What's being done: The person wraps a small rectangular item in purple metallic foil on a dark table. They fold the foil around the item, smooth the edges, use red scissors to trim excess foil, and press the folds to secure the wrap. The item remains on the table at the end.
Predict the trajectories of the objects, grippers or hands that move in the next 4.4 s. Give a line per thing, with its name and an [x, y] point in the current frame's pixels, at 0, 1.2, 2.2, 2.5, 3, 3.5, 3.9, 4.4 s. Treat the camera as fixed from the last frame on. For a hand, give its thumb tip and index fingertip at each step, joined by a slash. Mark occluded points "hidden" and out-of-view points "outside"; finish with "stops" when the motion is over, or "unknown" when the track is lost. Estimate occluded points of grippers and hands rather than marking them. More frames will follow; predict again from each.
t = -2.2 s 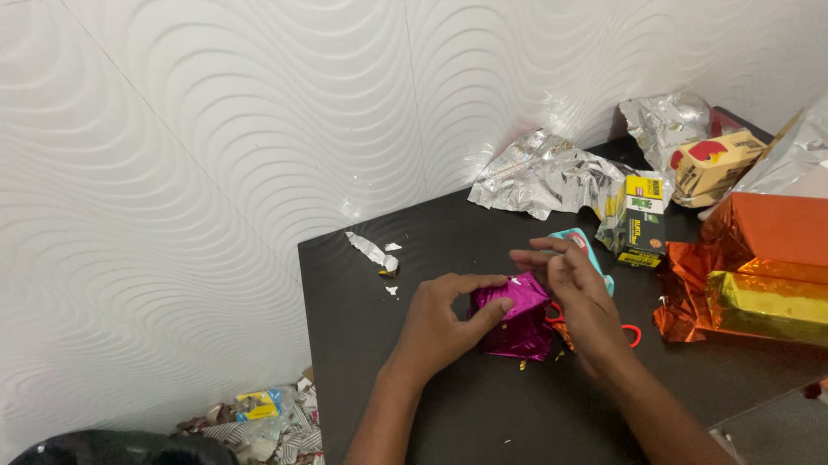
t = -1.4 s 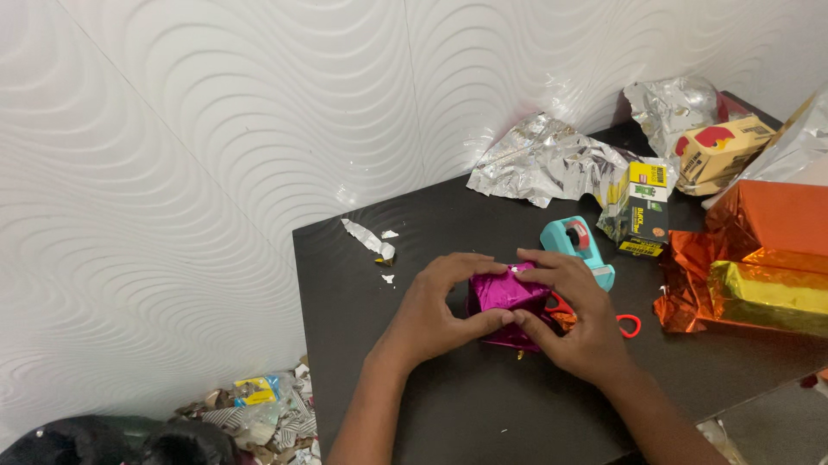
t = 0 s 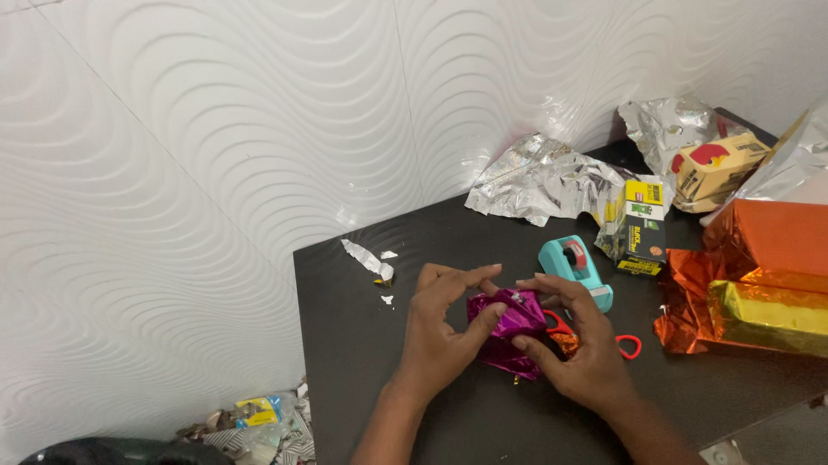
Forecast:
red-handled scissors: [593, 338] [593, 338] [590, 338] [612, 348] [587, 389] [591, 397] [570, 392] [553, 398]
left hand: [502, 311]/[497, 272] [474, 286]/[482, 264] [485, 317]/[474, 276] [448, 322]/[442, 319] [637, 464]/[599, 384] outside/[578, 363] outside/[564, 384] outside/[543, 384]
right hand: [515, 343]/[535, 276] [498, 345]/[527, 308] [610, 367]/[609, 335] [635, 381]/[638, 355] [601, 424]/[593, 395] [614, 440]/[602, 437] [603, 419]/[587, 434] [579, 445]/[561, 443]

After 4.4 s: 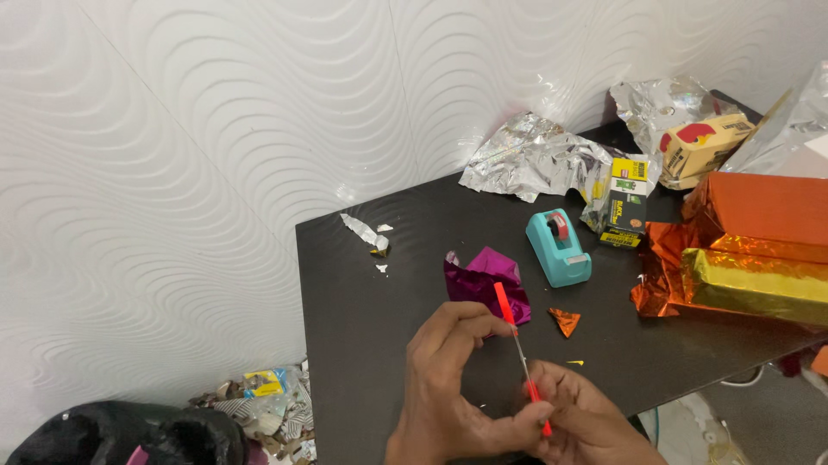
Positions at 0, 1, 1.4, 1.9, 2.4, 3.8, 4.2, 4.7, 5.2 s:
small box wrapped in purple foil: [485, 285] [485, 285] [485, 285] [485, 285] [498, 303] [515, 320] [517, 322] [523, 331] [528, 338]
red-handled scissors: [520, 350] [516, 353] [536, 340] [546, 358] [590, 305] [573, 315] [577, 314] [577, 315] [575, 322]
left hand: [551, 405]/[505, 331] [517, 334]/[504, 338] [533, 324]/[523, 342] [550, 345]/[531, 339] [512, 280]/[515, 273] [526, 305]/[522, 294] [533, 297]/[524, 294] [537, 297]/[532, 291] [540, 308]/[533, 302]
right hand: [545, 395]/[532, 395] [534, 394]/[552, 357] [526, 398]/[536, 344] [546, 388]/[549, 338] [602, 350]/[599, 300] [585, 351]/[579, 303] [591, 345]/[579, 308] [590, 351]/[588, 306] [581, 346]/[578, 314]

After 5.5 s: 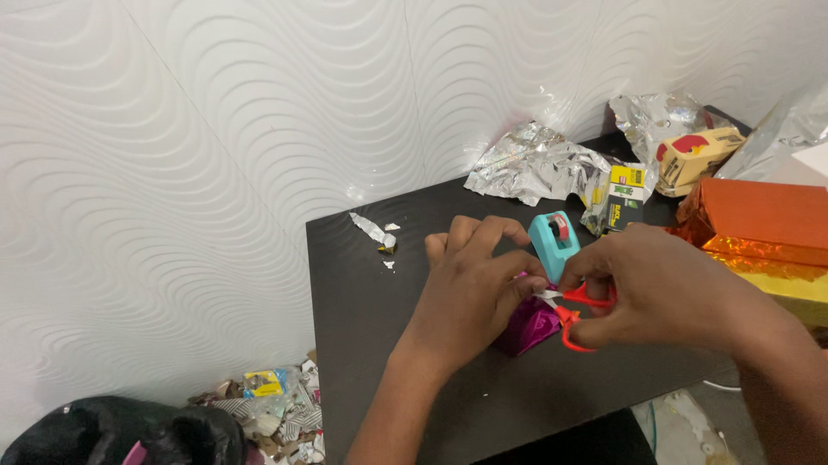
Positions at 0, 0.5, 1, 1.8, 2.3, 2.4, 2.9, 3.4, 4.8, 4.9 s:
small box wrapped in purple foil: [529, 324] [527, 325] [518, 309] [515, 307] [513, 311] [510, 310] [505, 309] [505, 309] [489, 318] [489, 293]
red-handled scissors: [568, 306] [563, 307] [559, 303] [553, 308] [571, 316] [568, 317] [543, 311] [540, 306] [497, 294] [474, 328]
small purple foil scrap: hidden hidden [437, 211] [396, 349] stops
left hand: [541, 287]/[534, 281] [546, 287]/[540, 278] [428, 219]/[434, 212] [497, 292]/[493, 265] [496, 293]/[485, 247] [496, 290]/[486, 244] [500, 292]/[479, 242] [502, 294]/[484, 245] [492, 299]/[458, 232] [466, 301]/[427, 237]
right hand: [571, 337]/[575, 297] [562, 331]/[592, 306] [572, 331]/[568, 302] [563, 341]/[579, 313] [584, 349]/[596, 321] [582, 352]/[592, 326] [547, 342]/[571, 321] [552, 337]/[569, 312] [506, 316]/[502, 284] [488, 350]/[475, 320]

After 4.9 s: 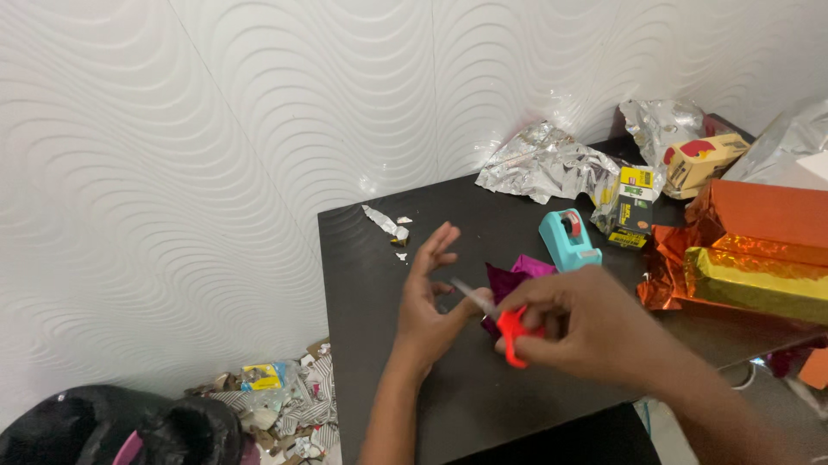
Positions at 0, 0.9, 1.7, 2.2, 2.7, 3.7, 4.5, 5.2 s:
small box wrapped in purple foil: [516, 287] [516, 287] [516, 287] [510, 251] [494, 260] [491, 268] [484, 272] [473, 248]
red-handled scissors: [502, 320] [460, 401] [609, 318] [593, 320] [593, 312] stops
left hand: [489, 296]/[449, 234] [450, 371]/[450, 369] [512, 329]/[467, 289] [501, 266]/[479, 212] [473, 277]/[457, 257] [480, 267]/[465, 245] [470, 259]/[455, 242] [466, 253]/[454, 238]
right hand: [512, 343]/[498, 315] [471, 428]/[489, 416] [626, 336]/[638, 329] [602, 328]/[602, 322] [504, 273]/[515, 243] [507, 261]/[507, 246] [509, 275]/[492, 258] [480, 265]/[478, 240]

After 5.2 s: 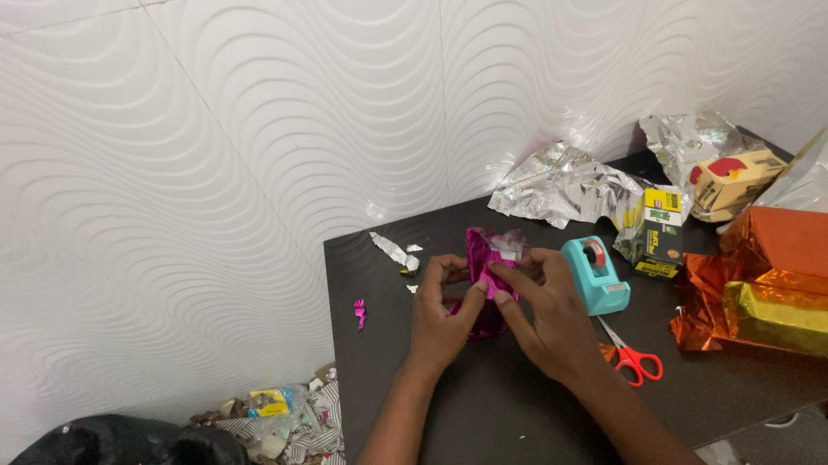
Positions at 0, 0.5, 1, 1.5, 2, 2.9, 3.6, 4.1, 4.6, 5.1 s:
left hand: [482, 282]/[468, 265] [482, 282]/[474, 257] [482, 262]/[458, 237] [469, 221]/[460, 204] [456, 268]/[461, 252] [484, 271]/[483, 252] [488, 277]/[479, 247] [484, 276]/[485, 250] [486, 278]/[494, 270] [487, 275]/[495, 265]
right hand: [498, 297]/[495, 269] [493, 293]/[495, 263] [497, 295]/[494, 265] [498, 294]/[493, 267] [496, 295]/[493, 266] [497, 293]/[499, 271] [502, 241]/[532, 198] [514, 245]/[518, 213] [565, 226]/[555, 221] [510, 265]/[522, 246]

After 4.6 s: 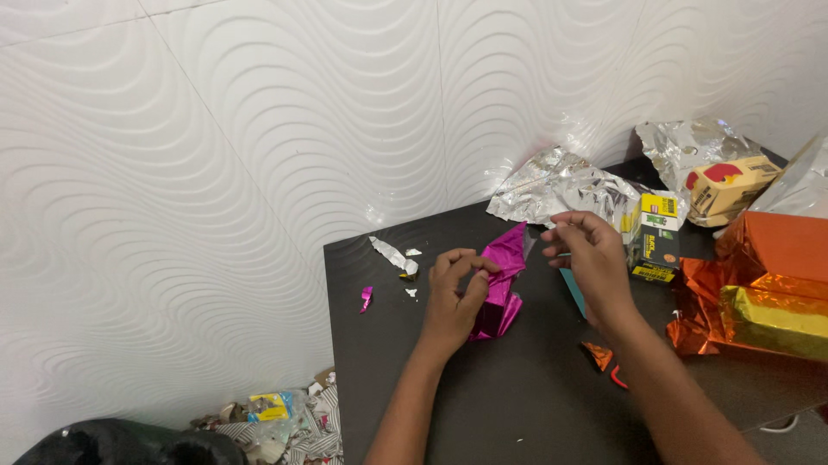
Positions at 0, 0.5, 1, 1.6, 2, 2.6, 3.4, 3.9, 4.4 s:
small box wrapped in purple foil: [499, 287] [500, 287] [491, 289] [497, 292] [494, 297] stops
left hand: [484, 278]/[492, 269] [484, 275]/[492, 264] [477, 249]/[478, 229] [485, 258]/[490, 255] [484, 256]/[493, 246] [485, 278]/[476, 232] [493, 280]/[492, 249] [491, 279]/[497, 263] [502, 280]/[495, 263]
right hand: [561, 226]/[552, 221] [507, 265]/[520, 246] [503, 266]/[506, 248] [507, 265]/[501, 249] [505, 269]/[500, 247] [510, 281]/[502, 267] [513, 279]/[500, 261] [527, 299]/[507, 281] [552, 292]/[521, 265]

